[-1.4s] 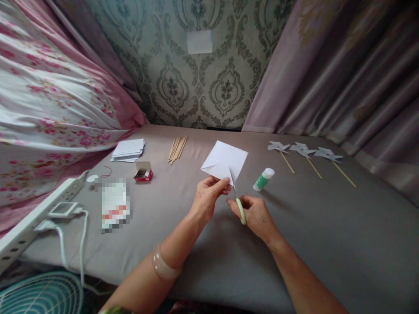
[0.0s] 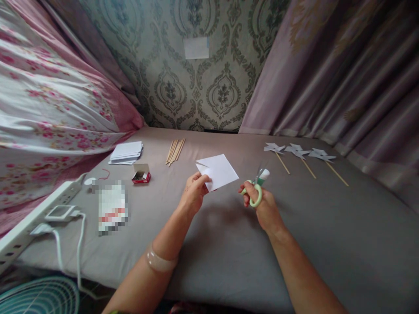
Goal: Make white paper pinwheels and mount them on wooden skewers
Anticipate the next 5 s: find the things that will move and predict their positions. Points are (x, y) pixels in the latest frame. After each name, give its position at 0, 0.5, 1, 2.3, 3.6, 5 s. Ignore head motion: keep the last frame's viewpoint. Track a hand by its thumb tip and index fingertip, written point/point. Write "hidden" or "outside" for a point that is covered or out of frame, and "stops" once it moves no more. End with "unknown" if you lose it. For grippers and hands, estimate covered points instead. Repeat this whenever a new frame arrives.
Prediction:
white paper square: (218, 172) (231, 183) (233, 176) (222, 159) (216, 163) (221, 167)
green-handled scissors: (255, 185) (257, 183) (256, 186) (231, 197) stops
left hand: (212, 179)/(212, 174) (218, 186)/(217, 185) (222, 178)/(221, 180) (226, 175)/(220, 176) (220, 179)/(217, 181) (226, 181)/(222, 186)
right hand: (245, 184)/(240, 192) (245, 186)/(250, 193) (242, 188)/(247, 194) (220, 201)/(228, 211) (218, 204)/(229, 214) (223, 202)/(231, 213)

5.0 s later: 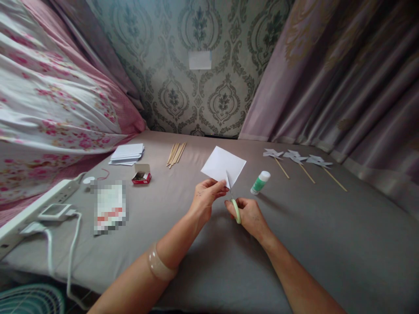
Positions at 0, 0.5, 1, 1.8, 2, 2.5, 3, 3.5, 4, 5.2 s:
white paper square: (223, 167) (224, 166) (222, 164) (229, 181) (230, 182) (238, 177) (238, 176) (214, 160) (217, 163) (217, 162)
green-handled scissors: (233, 199) (233, 199) (229, 203) (258, 185) (257, 186) (261, 187) (261, 188) (232, 202) stops
left hand: (228, 181)/(224, 186) (228, 181)/(224, 186) (225, 181)/(220, 184) (215, 184)/(215, 184) (216, 185)/(216, 185) (225, 180)/(224, 182) (238, 191)/(236, 189) (217, 175)/(213, 178) (222, 177)/(217, 177) (222, 176)/(219, 176)
right hand: (224, 203)/(233, 214) (227, 203)/(233, 214) (221, 207)/(228, 215) (245, 185)/(247, 191) (243, 188)/(248, 195) (247, 187)/(251, 193) (247, 186)/(250, 193) (221, 205)/(229, 215) (219, 211)/(229, 219) (220, 207)/(232, 218)

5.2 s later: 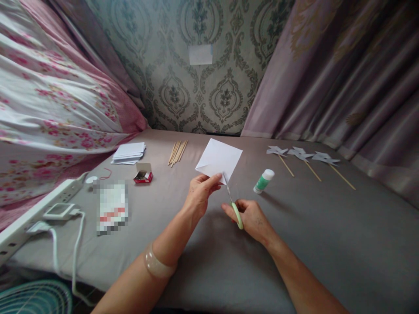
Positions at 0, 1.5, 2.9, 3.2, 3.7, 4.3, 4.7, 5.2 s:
white paper square: (219, 160) (225, 164) (224, 188) (225, 191) (228, 189) stops
green-handled scissors: (232, 202) (236, 201) (322, 210) (329, 204) (321, 210) (322, 213) (323, 216) (324, 217)
left hand: (224, 176)/(220, 175) (229, 179)/(225, 179) (220, 185)/(219, 184) (218, 190)/(218, 182) (229, 200)/(225, 196) (230, 198)/(229, 194) (224, 195)/(227, 193) (216, 188)/(220, 189)
right hand: (222, 207)/(234, 218) (226, 204)/(236, 216) (302, 212)/(325, 228) (307, 203)/(321, 219) (306, 217)/(319, 224) (319, 220)/(327, 219) (323, 227)/(334, 234) (255, 187)/(258, 179)

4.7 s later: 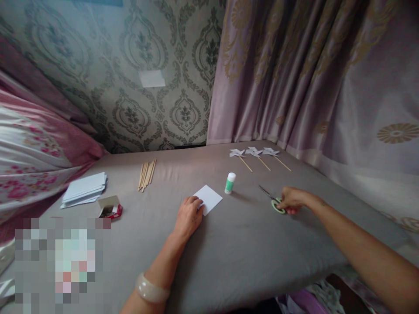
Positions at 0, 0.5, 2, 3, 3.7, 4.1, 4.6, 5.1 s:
green and white glue stick: (230, 183) (230, 182) (205, 192) stops
left hand: (202, 206)/(204, 204) (193, 201)/(197, 201) (186, 200)/(189, 199) (203, 210)/(205, 210) stops
right hand: (279, 207)/(286, 210) (226, 191)/(227, 183) (210, 189)/(203, 189) (202, 190)/(209, 186) (203, 192)/(202, 186) (204, 192)/(201, 186) (202, 190)/(206, 185) (200, 190)/(207, 187)

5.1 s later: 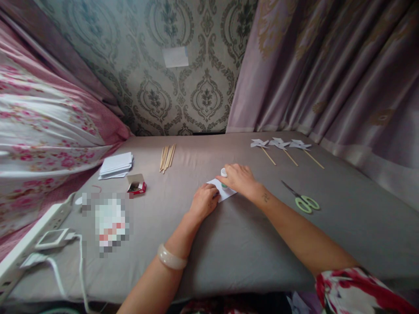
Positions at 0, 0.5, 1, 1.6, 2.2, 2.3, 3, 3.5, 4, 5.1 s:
green and white glue stick: (224, 178) (227, 178) (225, 181) (258, 164) (257, 173) stops
right hand: (219, 177)/(225, 174) (224, 178)/(228, 174) (229, 182)/(221, 180) (261, 165)/(255, 167) (252, 177)/(255, 173) (252, 177)/(256, 173) (223, 200)/(221, 192) (224, 199)/(222, 198) (226, 192)/(224, 196) (226, 190)/(227, 194)

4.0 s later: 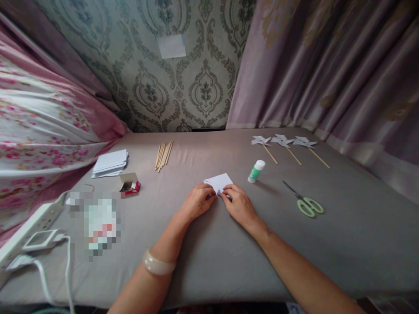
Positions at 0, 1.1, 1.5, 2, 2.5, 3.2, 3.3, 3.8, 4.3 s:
right hand: (222, 193)/(220, 197) (223, 190)/(224, 194) (223, 190)/(224, 194) (226, 190)/(222, 190) (227, 193)/(220, 189) (228, 191)/(220, 189) (228, 192)/(220, 187) (243, 186)/(239, 185) (235, 190)/(231, 193)

